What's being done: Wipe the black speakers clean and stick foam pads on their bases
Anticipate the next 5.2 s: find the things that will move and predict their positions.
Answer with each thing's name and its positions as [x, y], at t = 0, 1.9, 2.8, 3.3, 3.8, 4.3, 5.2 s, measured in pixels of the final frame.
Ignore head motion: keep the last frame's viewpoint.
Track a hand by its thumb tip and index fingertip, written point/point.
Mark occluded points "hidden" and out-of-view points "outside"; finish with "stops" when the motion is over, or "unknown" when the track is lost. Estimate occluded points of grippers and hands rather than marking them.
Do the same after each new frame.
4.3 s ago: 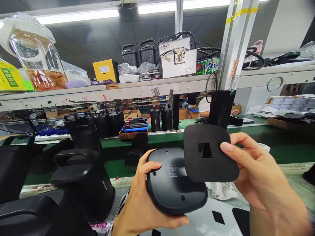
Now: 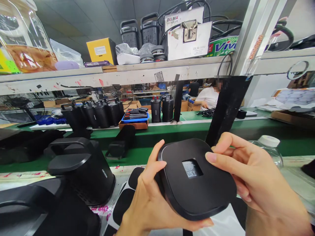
black Merkury speaker with handle: [194, 182] [201, 181] [145, 169] [164, 149] [187, 151] [189, 156] [168, 148]
black foam pad with square cutout: [197, 177] [206, 167] [115, 140] [119, 134] hidden hidden hidden
left hand: [213, 229]/[167, 163] [192, 199]/[160, 150] [111, 159]/[102, 143] [117, 146]/[114, 136] [137, 169]/[137, 137] [133, 151]/[138, 139] [114, 148]/[123, 144]
right hand: [203, 155]/[219, 157] [171, 206]/[159, 164] [179, 171]/[174, 176] [189, 130]/[192, 141] [248, 127]/[234, 132] [266, 142]/[245, 137] [257, 136]/[244, 154]

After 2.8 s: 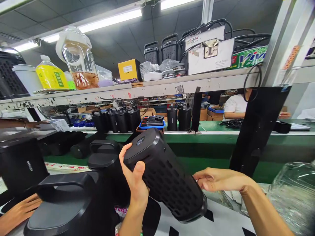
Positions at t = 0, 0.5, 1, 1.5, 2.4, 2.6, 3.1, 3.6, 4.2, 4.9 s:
black Merkury speaker with handle: [166, 176] [184, 158] [211, 163] [214, 169] [190, 158] [188, 162] [174, 160] [173, 156] [194, 159] [194, 154]
left hand: [139, 161]/[130, 146] [145, 150]/[139, 141] [162, 174]/[158, 145] [156, 156]/[158, 146] [138, 152]/[144, 149] [140, 151]/[146, 147] [136, 150]/[135, 148] [138, 150]/[137, 148] [167, 197]/[139, 138] [145, 151]/[148, 143]
right hand: [202, 183]/[195, 190] [211, 142]/[215, 154] [288, 144]/[270, 149] outside/[284, 156] [300, 156]/[284, 176] [293, 154]/[284, 176] [236, 168]/[245, 174] [225, 143]/[236, 157] [227, 135]/[225, 142] [247, 132]/[250, 148]

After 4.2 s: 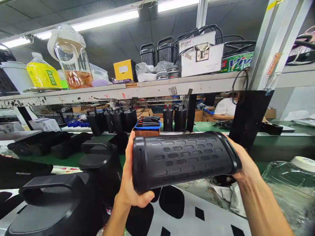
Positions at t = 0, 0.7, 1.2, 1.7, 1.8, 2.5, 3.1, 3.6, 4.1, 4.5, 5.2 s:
black Merkury speaker with handle: [185, 159] [185, 154] [193, 156] [202, 159] [204, 167] [188, 166] [191, 165] [182, 160] [183, 221] [187, 217] [183, 216]
white cleaning cloth: [234, 197] [234, 197] [234, 197] [234, 197] [234, 197] [234, 197] [234, 197] [234, 197] [234, 197] [236, 200] outside
left hand: [155, 196]/[130, 139] [137, 152]/[142, 144] unknown
right hand: [216, 136]/[215, 142] [234, 133]/[237, 148] unknown

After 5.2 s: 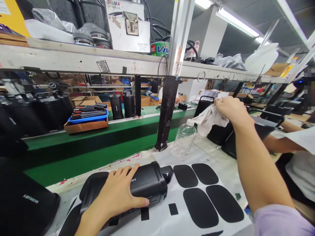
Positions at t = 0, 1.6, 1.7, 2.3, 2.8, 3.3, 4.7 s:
white cleaning cloth: [210, 119] [217, 150] [216, 147] [193, 124] [165, 129] [149, 157] hidden
clear plastic bottle with white cap: [184, 140] [208, 132] [198, 134] [184, 138] [178, 138] stops
left hand: [144, 201]/[138, 165] [143, 187]/[134, 162] [143, 188]/[134, 163] [146, 190]/[135, 162] stops
right hand: [214, 98]/[213, 104] [210, 135]/[204, 135] [209, 132]/[203, 135] [192, 115]/[192, 117] [167, 149]/[161, 139] [160, 166]/[150, 157] unknown

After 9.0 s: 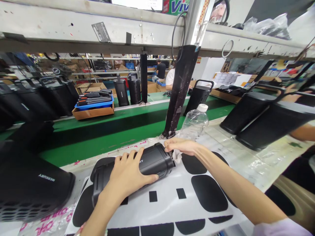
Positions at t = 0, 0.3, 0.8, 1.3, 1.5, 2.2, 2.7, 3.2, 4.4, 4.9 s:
black Merkury speaker with handle: [136, 171] [136, 171] [136, 171] [135, 174] [138, 171] [141, 181] [141, 146] [134, 122] [130, 130] [119, 131]
white cleaning cloth: [177, 156] [177, 155] [177, 156] [174, 147] [191, 153] [185, 173] [195, 117] [180, 103] hidden [170, 123]
left hand: [155, 174]/[143, 148] [155, 175]/[142, 148] [156, 174]/[143, 148] [137, 155]/[131, 138] [93, 152]/[87, 162] [110, 172]/[90, 193] [81, 139]/[98, 131] [43, 135]/[74, 122] [42, 134]/[67, 126] [49, 130]/[79, 128]
right hand: [167, 152]/[171, 149] [170, 146]/[170, 147] [163, 151]/[170, 149] [168, 130]/[171, 141] [184, 134]/[189, 149] [173, 157]/[177, 158] [214, 136]/[213, 118] [175, 114]/[180, 109] unknown

